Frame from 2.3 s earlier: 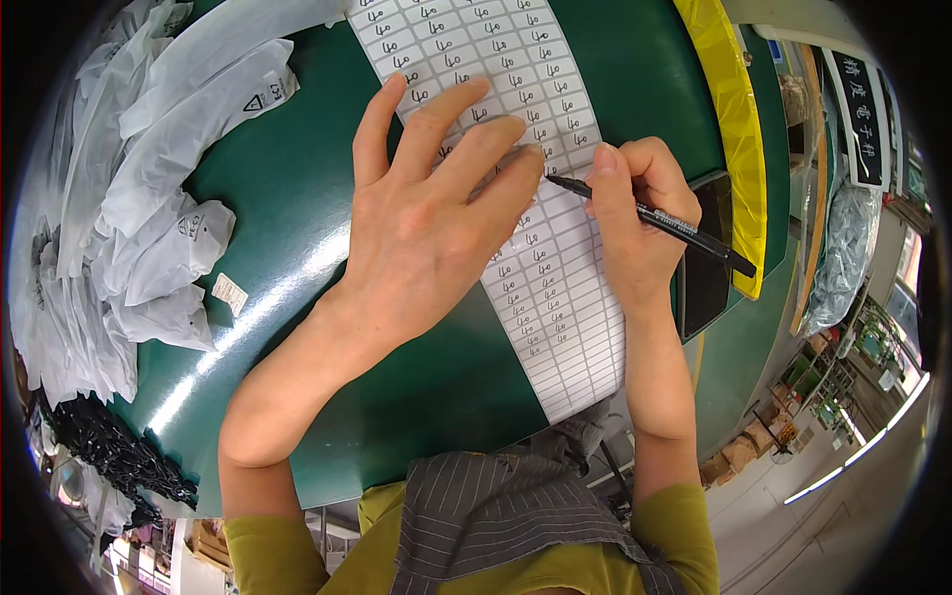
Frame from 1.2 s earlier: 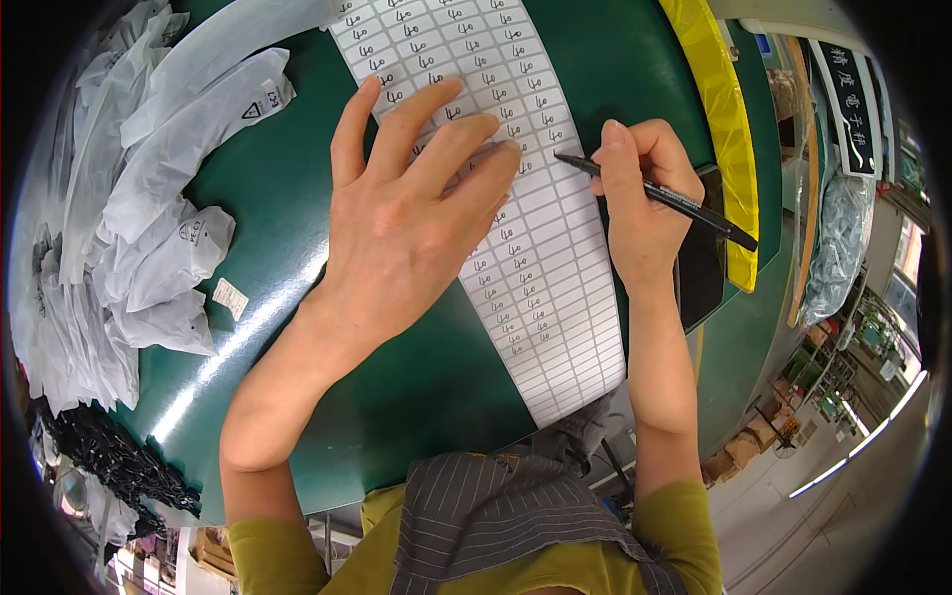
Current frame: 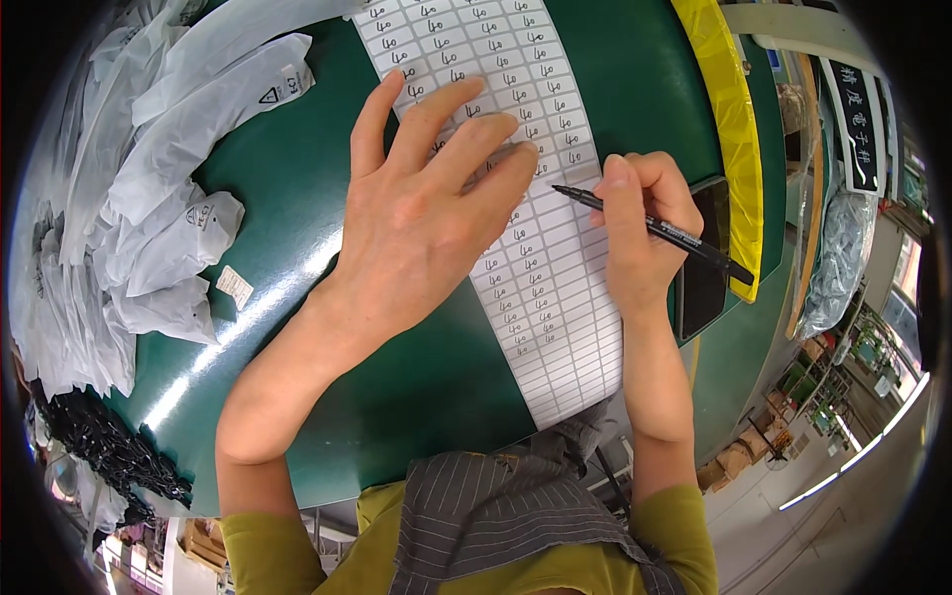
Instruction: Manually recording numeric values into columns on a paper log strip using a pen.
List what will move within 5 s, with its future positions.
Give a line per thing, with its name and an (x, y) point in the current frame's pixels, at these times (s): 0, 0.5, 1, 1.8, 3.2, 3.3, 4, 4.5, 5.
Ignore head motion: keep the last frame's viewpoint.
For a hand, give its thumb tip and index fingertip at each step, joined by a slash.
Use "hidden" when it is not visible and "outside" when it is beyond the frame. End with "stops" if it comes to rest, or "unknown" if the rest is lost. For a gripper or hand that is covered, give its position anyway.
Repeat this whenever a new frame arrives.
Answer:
black marker pen: (654, 228) (649, 226) (650, 227) (669, 218) (655, 252) (653, 247) stops
right hand: (595, 156)/(606, 187) (581, 160)/(597, 185) (585, 155)/(600, 185) (616, 147)/(624, 175) (631, 181)/(634, 208) (597, 179)/(606, 204) (582, 180)/(598, 204) (586, 176)/(599, 202) (595, 177)/(602, 208)

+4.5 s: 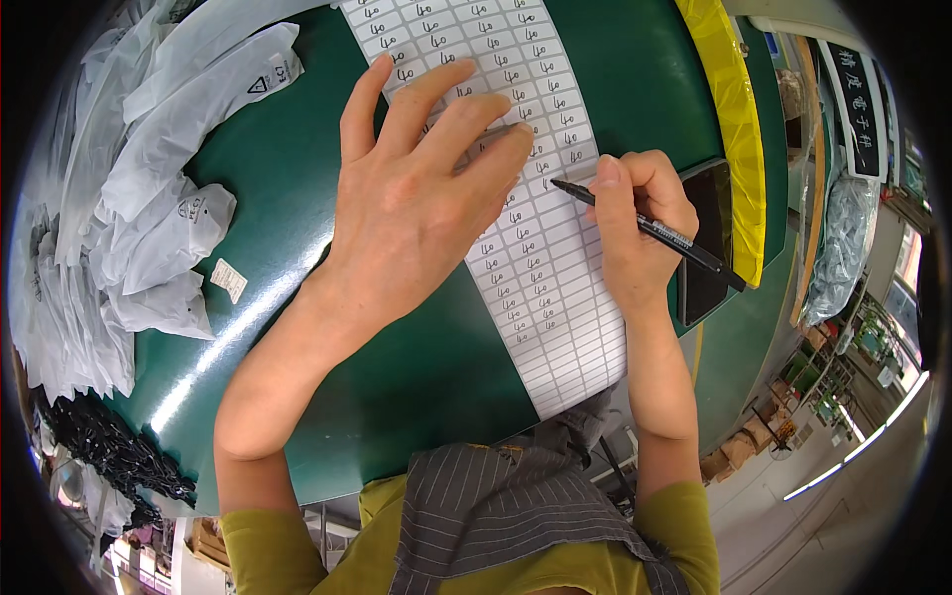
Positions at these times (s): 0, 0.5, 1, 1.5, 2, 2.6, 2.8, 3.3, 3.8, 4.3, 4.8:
black marker pen: (650, 228) (653, 229) (677, 221) (675, 230) (662, 223) (668, 224) (672, 223) (647, 250) (653, 249) (651, 247) (671, 235)
right hand: (590, 158)/(603, 184) (598, 158)/(607, 190) (653, 155)/(639, 178) (625, 157)/(629, 188) (607, 150)/(615, 174) (617, 149)/(625, 182) (623, 148)/(628, 180) (587, 181)/(599, 204) (590, 180)/(604, 206) (589, 177)/(603, 206) (624, 167)/(628, 191)

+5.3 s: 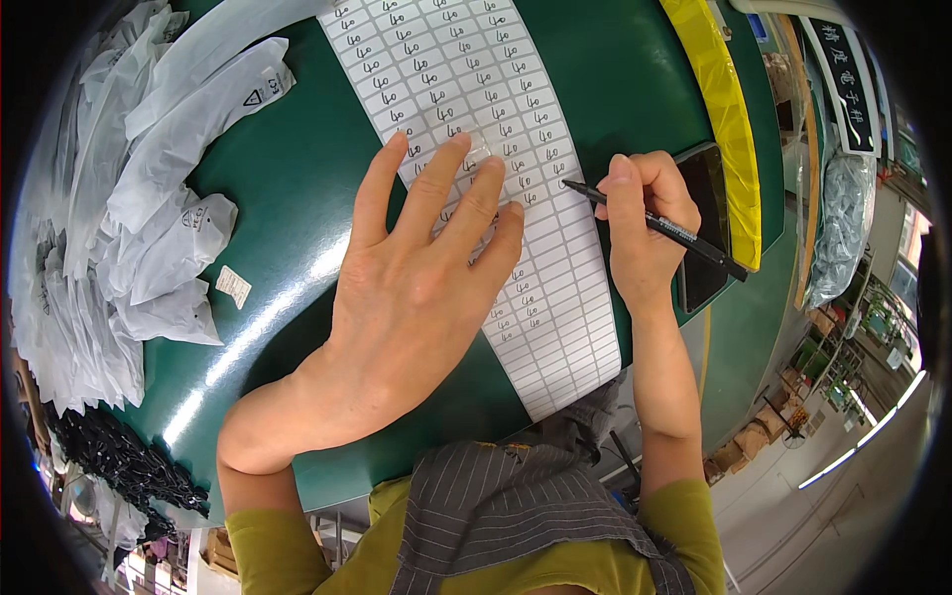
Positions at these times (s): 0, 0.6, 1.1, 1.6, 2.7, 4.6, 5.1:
black marker pen: (656, 223) (663, 245) (623, 252) (633, 252) (658, 240) (633, 270) (662, 254)
right hand: (605, 158)/(614, 185) (608, 175)/(616, 202) (559, 192)/(577, 214) (564, 192)/(581, 217) (605, 175)/(614, 201) (572, 208)/(590, 232) (618, 192)/(621, 215)

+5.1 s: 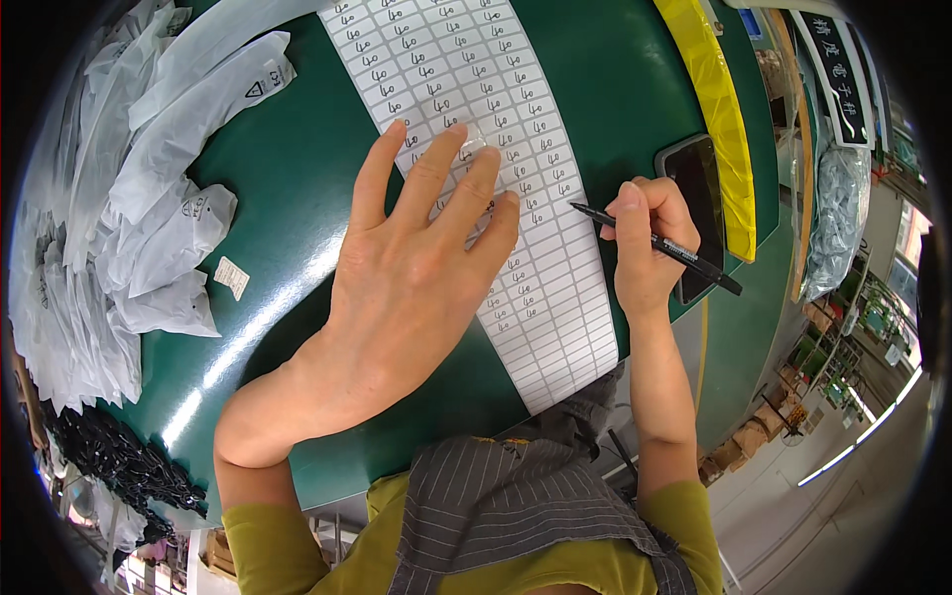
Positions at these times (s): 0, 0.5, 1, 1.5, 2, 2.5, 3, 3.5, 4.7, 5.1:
black marker pen: (657, 242) (656, 241) (655, 243) (630, 273) (627, 274) (628, 270) (651, 256) (659, 259) (632, 292) (631, 288)
right hand: (613, 182)/(617, 205) (608, 181)/(616, 208) (608, 181)/(614, 207) (573, 216)/(589, 238) (570, 214)/(590, 240) (575, 211)/(591, 237) (608, 198)/(614, 220) (612, 199)/(618, 226) (578, 231)/(592, 254) (580, 230)/(595, 254)

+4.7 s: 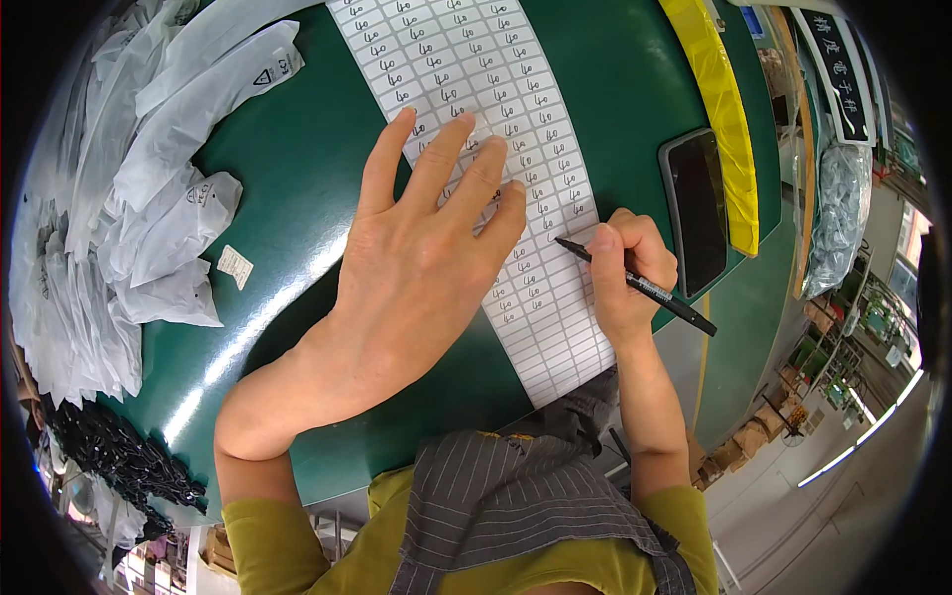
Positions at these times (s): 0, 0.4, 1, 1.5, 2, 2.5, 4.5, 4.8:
black marker pen: (637, 283) (636, 279) (657, 269) (661, 268) (662, 268) (636, 290) (661, 279) (664, 277)
right hand: (583, 222)/(597, 245) (585, 221)/(599, 245) (619, 209)/(624, 232) (619, 208)/(627, 233) (624, 205)/(628, 232) (588, 239)/(600, 256) (627, 221)/(630, 246) (630, 215)/(630, 241)

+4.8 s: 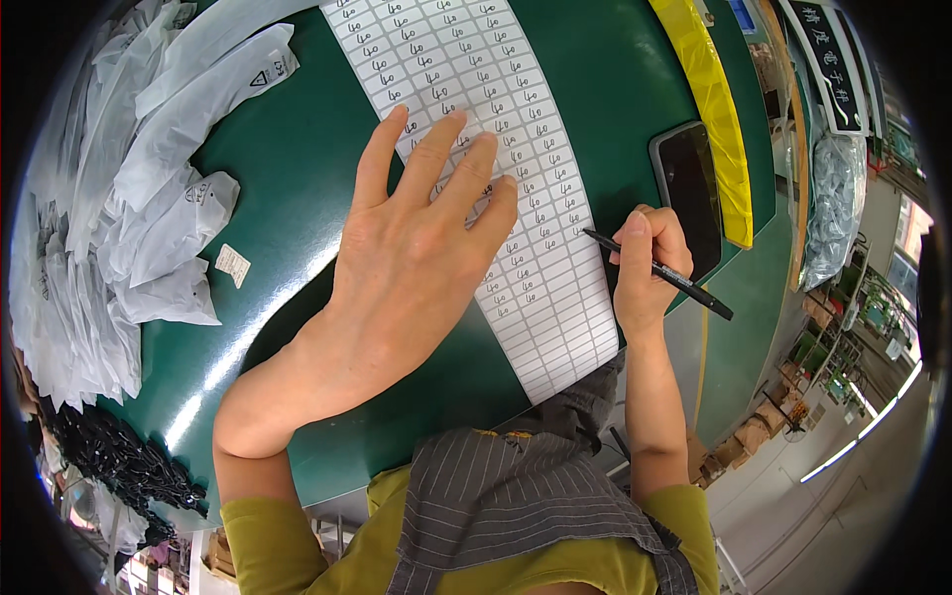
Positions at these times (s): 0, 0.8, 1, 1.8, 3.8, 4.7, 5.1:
black marker pen: (659, 269) (627, 295) (635, 295) (660, 287) (632, 307) (658, 296) (652, 293)
right hand: (623, 208)/(624, 235) (580, 243)/(594, 263) (589, 241)/(600, 262) (629, 230)/(627, 254) (586, 254)/(598, 272) (630, 241)/(628, 263) (616, 242)/(621, 262)

